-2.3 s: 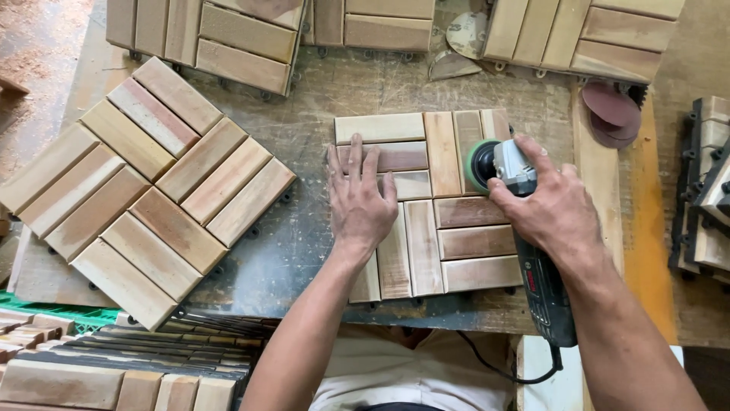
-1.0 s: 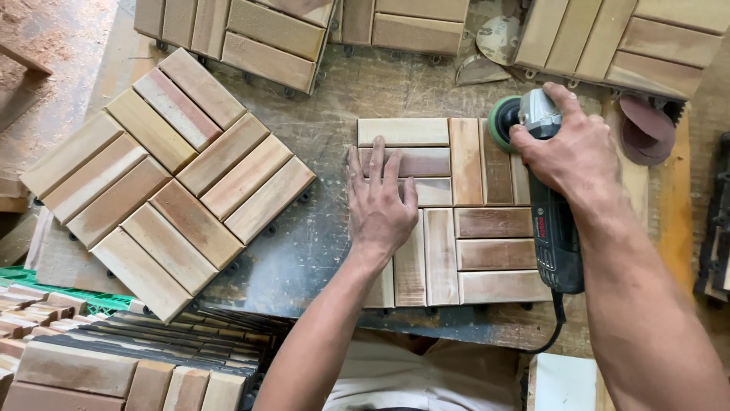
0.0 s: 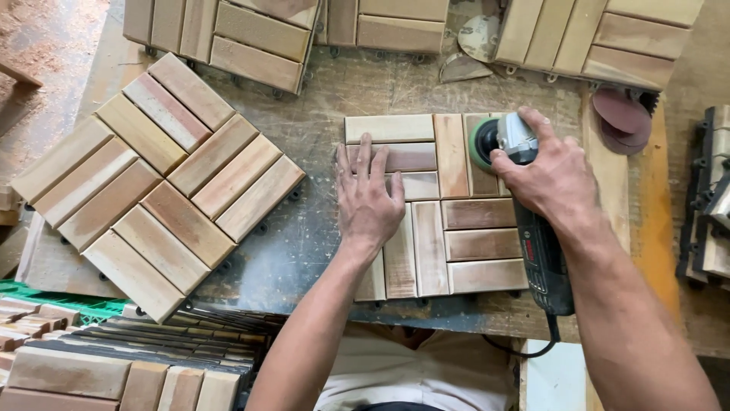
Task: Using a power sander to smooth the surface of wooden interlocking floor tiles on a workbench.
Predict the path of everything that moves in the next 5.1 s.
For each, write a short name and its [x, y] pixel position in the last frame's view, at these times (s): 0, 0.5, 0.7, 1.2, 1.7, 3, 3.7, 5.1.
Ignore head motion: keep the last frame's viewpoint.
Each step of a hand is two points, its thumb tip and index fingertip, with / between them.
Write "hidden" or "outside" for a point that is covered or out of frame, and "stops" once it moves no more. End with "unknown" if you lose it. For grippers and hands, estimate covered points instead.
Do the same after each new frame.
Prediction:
corded power sander with green pad: [528, 211] [553, 263] [546, 270] [508, 262] [540, 288] [503, 297] [577, 322] [513, 343]
right hand: [496, 157]/[524, 112] [522, 202]/[555, 159] [515, 212]/[545, 168] [468, 216]/[494, 167] [501, 240]/[530, 190] [463, 255]/[487, 198] [545, 269]/[580, 221] [472, 321]/[499, 258]

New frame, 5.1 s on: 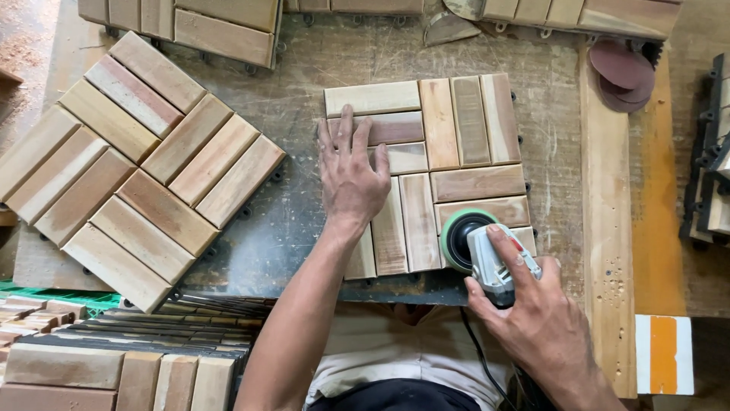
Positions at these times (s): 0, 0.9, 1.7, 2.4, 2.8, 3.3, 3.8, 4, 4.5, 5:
corded power sander with green pad: [509, 314] [531, 327] [570, 264] [498, 230] [522, 266] [560, 282] [490, 257] [507, 239] [567, 271] [494, 302]
right hand: [467, 294]/[493, 228] [489, 306]/[523, 244] [540, 203]/[581, 160] [456, 179]/[486, 125] [479, 216]/[509, 162] [522, 226]/[558, 176] [447, 210]/[474, 154] [464, 186]/[492, 131] [533, 211]/[569, 163] [452, 280]/[474, 212]

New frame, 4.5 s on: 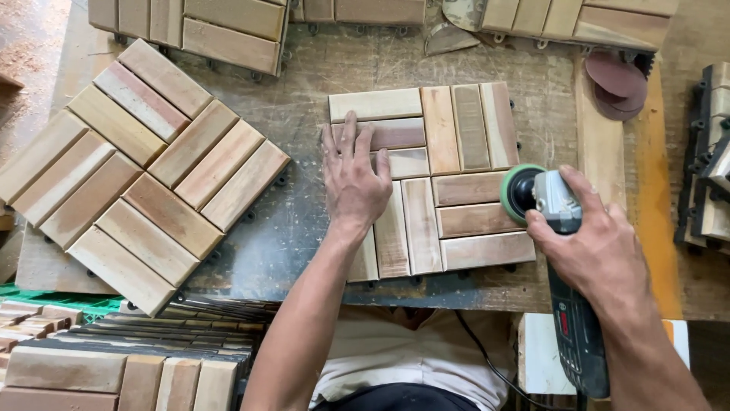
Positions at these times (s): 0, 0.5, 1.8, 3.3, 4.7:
corded power sander with green pad: [566, 272] [495, 303] [491, 296] [485, 301] [485, 266]
left hand: [385, 154]/[371, 126] [379, 148]/[372, 127] [360, 143]/[367, 127] stops
right hand: [532, 213]/[566, 167] [454, 282]/[474, 215] [452, 293]/[461, 221] [449, 298]/[449, 231] [441, 249]/[450, 181]

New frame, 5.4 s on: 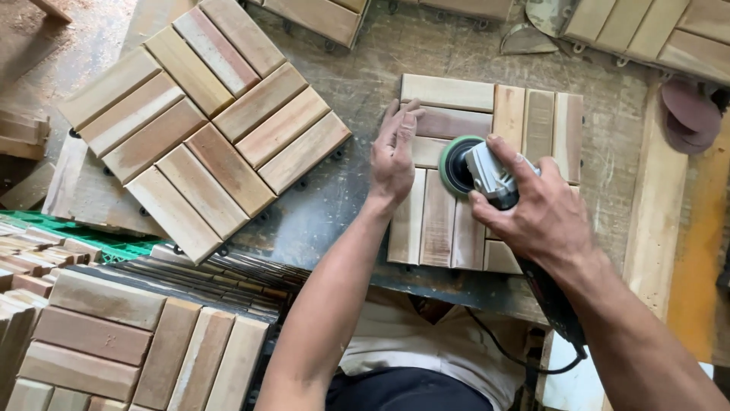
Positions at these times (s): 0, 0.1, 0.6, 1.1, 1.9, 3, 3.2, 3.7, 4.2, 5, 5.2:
corded power sander with green pad: [518, 234] [509, 245] [506, 286] [512, 250] [501, 294] [503, 230] [507, 263] [492, 242] [467, 266] [487, 278] [476, 271]
left hand: [409, 116]/[429, 112] [404, 117]/[423, 108] [392, 112]/[420, 99] [383, 113]/[413, 97] [382, 120]/[412, 97] [383, 120]/[411, 100] [365, 122]/[397, 100] [402, 112]/[418, 92] [374, 120]/[422, 99] [367, 108]/[401, 74] [369, 108]/[398, 73]
right hand: [471, 202]/[495, 133] [463, 226]/[482, 153] [464, 279]/[473, 204] [469, 240]/[479, 167] [462, 301]/[469, 222] [466, 211]/[485, 143] [466, 259]/[478, 185] [455, 233]/[462, 163] [425, 265]/[423, 193] [446, 277]/[448, 204] [431, 259]/[436, 191]

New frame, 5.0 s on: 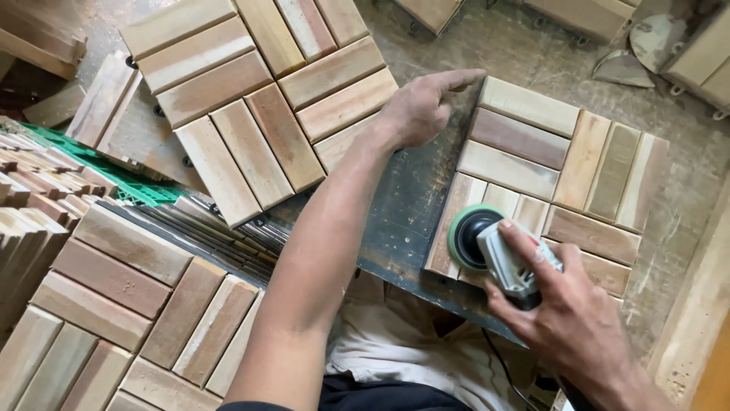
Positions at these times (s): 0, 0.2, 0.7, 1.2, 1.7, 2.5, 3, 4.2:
corded power sander with green pad: [534, 311] [525, 301] [546, 227] [605, 242] [614, 232] [549, 166] [641, 199] [619, 182]
left hand: [439, 102]/[485, 74] [441, 103]/[483, 72] [445, 97]/[473, 70] [441, 127]/[443, 95] [494, 188]/[472, 141] [509, 218]/[479, 170] [550, 183]/[521, 124] [538, 163]/[534, 133]
right hand: [487, 299]/[506, 223] [477, 278]/[498, 208] [501, 170]/[531, 111] [581, 177]/[629, 131] [598, 159]/[650, 118] [522, 103]/[562, 52] [638, 128]/[687, 90] [619, 106]/[669, 70]

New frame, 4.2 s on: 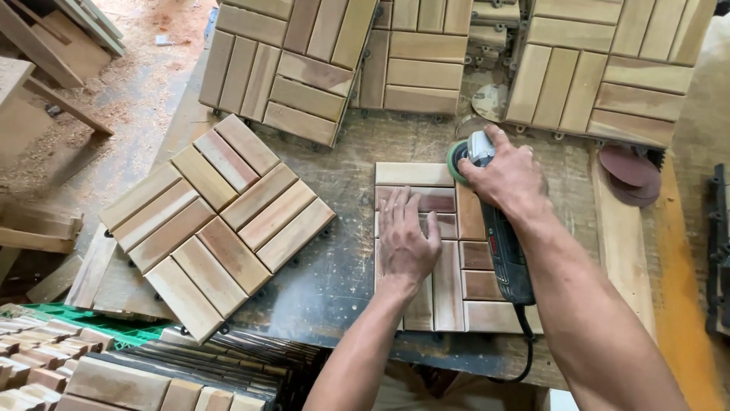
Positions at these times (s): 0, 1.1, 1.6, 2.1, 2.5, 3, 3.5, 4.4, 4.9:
corded power sander with green pad: [494, 212] [485, 215] [534, 229] [519, 224] [449, 217] [452, 221] [522, 225] [559, 257] [503, 254]
left hand: [434, 216]/[420, 196] [498, 245]/[483, 242] [548, 266]/[523, 242] [453, 249]/[434, 215] [415, 232]/[378, 202] [402, 229]/[377, 202] stops
right hand: [463, 162]/[488, 129] [457, 170]/[505, 140] [520, 167]/[559, 148] [489, 183]/[524, 141] [415, 181]/[440, 135] [416, 183]/[442, 138] [491, 183]/[523, 141] [535, 213]/[570, 172] [469, 211]/[499, 167]

